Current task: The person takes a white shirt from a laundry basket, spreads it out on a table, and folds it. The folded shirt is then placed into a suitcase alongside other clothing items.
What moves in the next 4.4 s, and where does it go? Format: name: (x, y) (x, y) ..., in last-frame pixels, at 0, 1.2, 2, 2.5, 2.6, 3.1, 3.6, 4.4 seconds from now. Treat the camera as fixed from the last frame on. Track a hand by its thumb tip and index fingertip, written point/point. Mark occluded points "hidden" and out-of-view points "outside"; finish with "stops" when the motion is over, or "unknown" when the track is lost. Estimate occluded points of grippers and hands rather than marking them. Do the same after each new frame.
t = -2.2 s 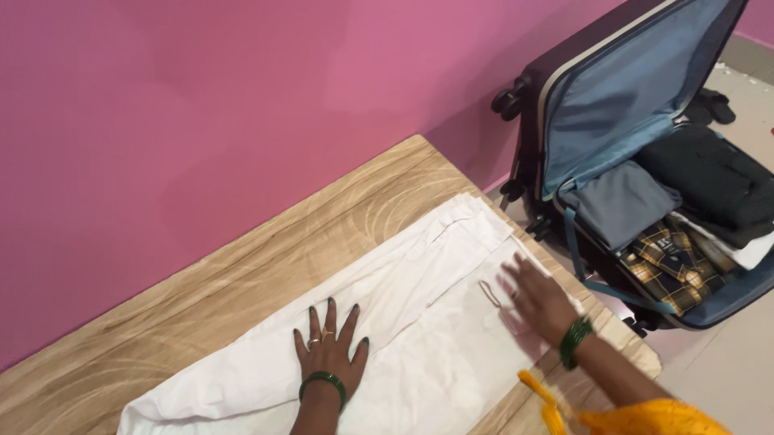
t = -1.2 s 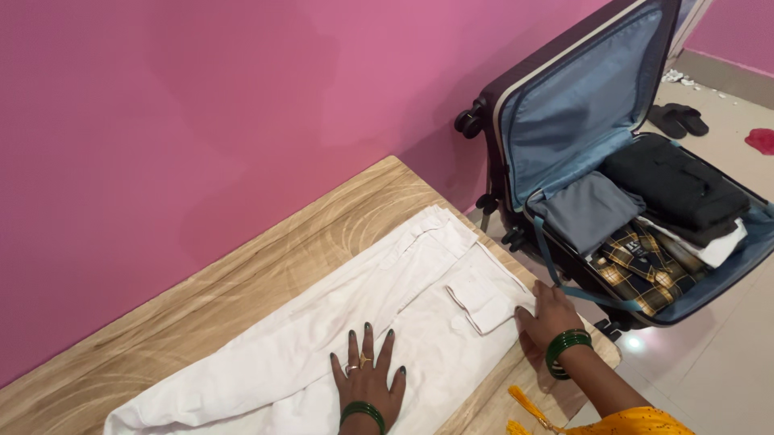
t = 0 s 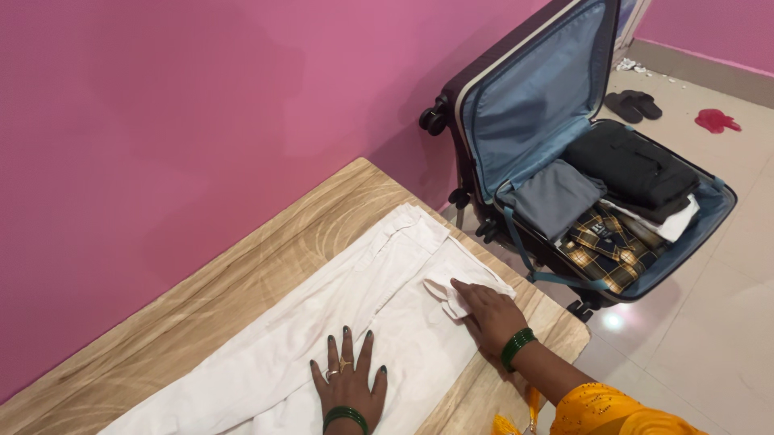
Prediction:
white shirt: (336, 350) (336, 350) (385, 312) (391, 326) (389, 323) (332, 356) (300, 406) (259, 420)
left hand: (382, 371)/(368, 333) (384, 370)/(369, 334) (405, 236)/(391, 207) (409, 247)/(395, 228) (408, 238)/(398, 218) (361, 232)/(360, 226) (273, 333)/(287, 321) (360, 327)/(341, 299)
right hand: (466, 316)/(455, 281) (470, 305)/(456, 272) (467, 313)/(492, 273) (478, 325)/(491, 299) (479, 321)/(494, 290) (459, 337)/(440, 307) outside/(364, 427) (388, 431)/(375, 417)

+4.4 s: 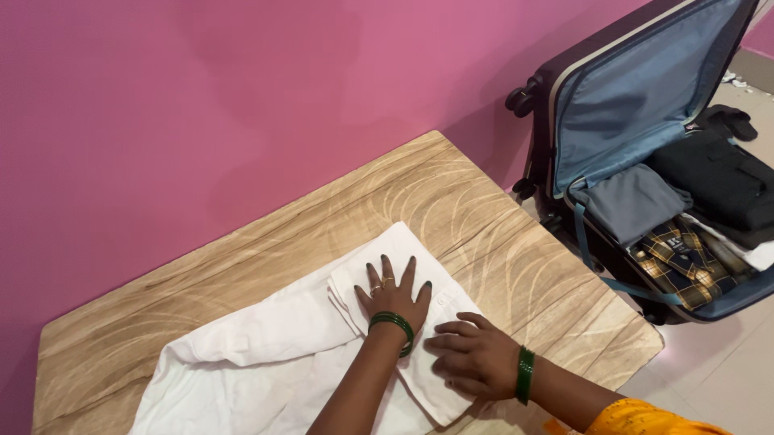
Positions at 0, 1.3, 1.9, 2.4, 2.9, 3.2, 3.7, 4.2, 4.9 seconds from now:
white shirt: (327, 350) (328, 338) (336, 333) (337, 329) (326, 345) (311, 355) (312, 358) (281, 385) (283, 399)
left hand: (427, 286)/(409, 257) (406, 267)/(400, 242) (459, 288)/(429, 245) (449, 264)/(421, 229) (386, 286)/(376, 257) (388, 325)/(362, 287) (392, 329)/(360, 292) (333, 272)/(332, 263) (282, 327)/(259, 295)
right hand: (451, 384)/(438, 370) (426, 410)/(405, 392) (423, 411)/(398, 384) (422, 408)/(401, 386) (448, 372)/(431, 334) (476, 345)/(487, 306) (475, 334)/(472, 320) (415, 354)/(412, 324) outside

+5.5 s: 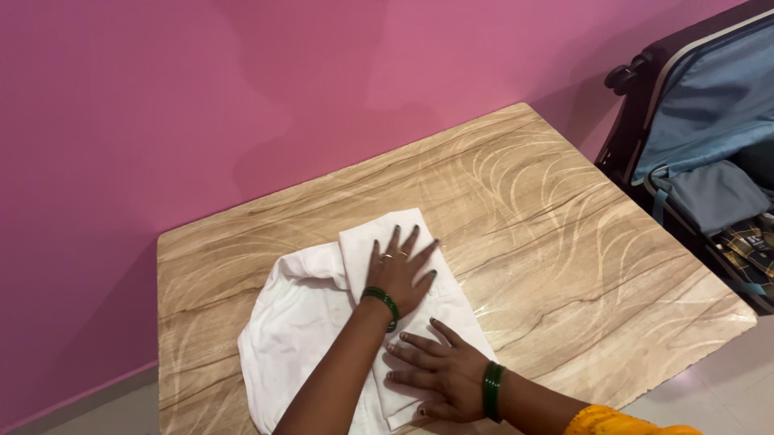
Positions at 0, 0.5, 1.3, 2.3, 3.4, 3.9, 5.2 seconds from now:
white shirt: (360, 329) (363, 325) (366, 326) (435, 321) (420, 320) (421, 322) (432, 320)
left hand: (430, 273)/(430, 238) (436, 267)/(431, 238) (434, 255)/(427, 230) (352, 287)/(354, 238) (345, 293)/(342, 267) (396, 314)/(358, 278) (355, 287)/(342, 264)
right hand: (419, 412)/(391, 377) (424, 419)/(396, 394) (426, 416)/(398, 385) (462, 361)/(446, 341) (386, 289)/(369, 270) (397, 306)/(368, 275) (508, 296)/(512, 274)

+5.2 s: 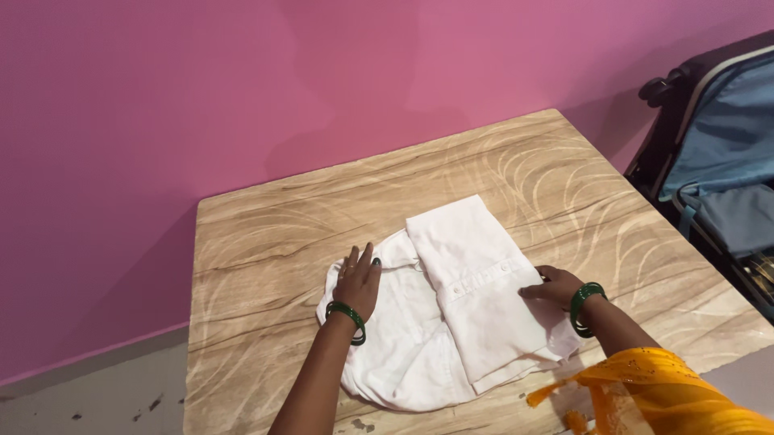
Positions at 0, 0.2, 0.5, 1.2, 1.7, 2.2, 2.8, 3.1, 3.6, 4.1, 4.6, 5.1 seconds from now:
white shirt: (447, 308) (446, 311) (439, 310) (379, 332) (376, 335) (378, 334) (399, 338) (416, 337) (409, 330) (426, 329) (432, 332) (445, 351)
left hand: (379, 267)/(368, 245) (358, 277)/(356, 260) (333, 273)/(342, 264) (324, 278)/(309, 264) (394, 299)/(386, 264) (401, 305)/(386, 268) (426, 327)/(436, 288) (444, 344)/(474, 321) (422, 369)/(385, 327) (404, 340)/(397, 303) (375, 310)/(361, 282) (385, 360)/(384, 337)
right hand: (523, 294)/(530, 276) (529, 294)/(529, 259) (501, 283)/(493, 239) (365, 419)/(346, 384) (392, 416)/(374, 357) (394, 416)/(374, 365) (391, 433)/(378, 370) (414, 405)/(407, 392) (440, 290)/(432, 260) (467, 311)/(465, 280) (471, 286)/(465, 263) (491, 312)/(460, 300)

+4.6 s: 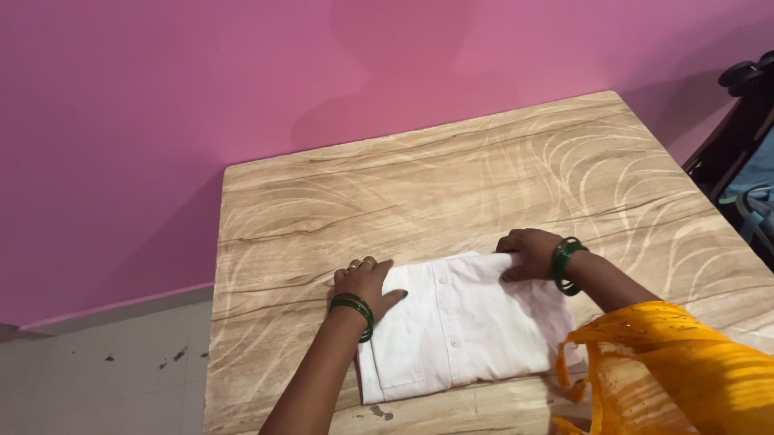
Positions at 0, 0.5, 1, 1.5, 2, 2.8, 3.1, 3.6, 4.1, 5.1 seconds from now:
white shirt: (460, 324) (475, 348) (465, 352) (476, 350) (476, 339) (487, 365) (490, 360) (487, 357) stops
left hand: (401, 296)/(388, 264) (410, 350)/(410, 326) (406, 336)/(400, 317) (420, 307)/(407, 299) (419, 299)/(413, 272) (511, 301)/(490, 297) (522, 301)/(507, 298) (527, 302)/(512, 291) (486, 316)/(475, 270) (478, 365)/(472, 318)
right hand: (506, 280)/(501, 254) (529, 311)/(495, 294) (500, 303)/(464, 286) (494, 297)/(489, 286) (504, 288)/(489, 248) (551, 315)/(538, 296) (546, 305)/(533, 283) (535, 299)/(527, 291) (523, 309)/(530, 265) (495, 361)/(496, 315)

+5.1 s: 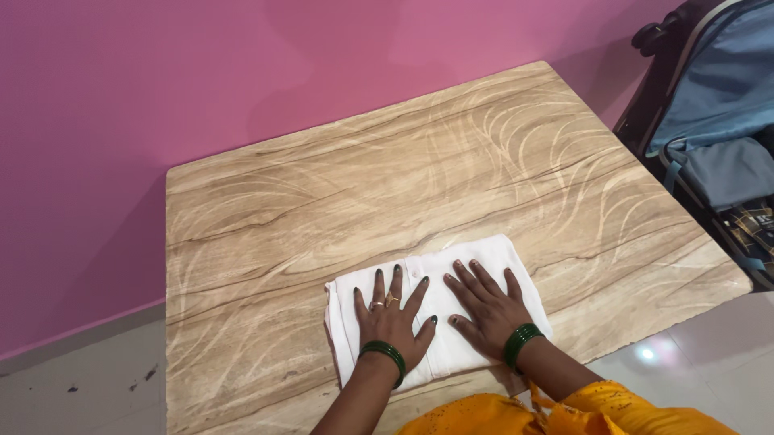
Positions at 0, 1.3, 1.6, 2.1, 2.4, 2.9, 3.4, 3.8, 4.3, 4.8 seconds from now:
white shirt: (438, 314) (457, 319) (509, 312) (663, 314) (772, 318) outside outside outside (773, 235) outside
left hand: (432, 322)/(424, 279) (395, 329)/(368, 311) (462, 316)/(421, 295) (597, 300)/(555, 279) (697, 289)/(651, 264) outside/(748, 254) (755, 250)/(705, 236) (746, 252)/(716, 245) (730, 261)/(687, 245) outside/(722, 224)
right hand: (449, 317)/(448, 275) (525, 309)/(526, 296) (587, 302)/(584, 281) outside/(753, 305) outside outside outside outside outside outside

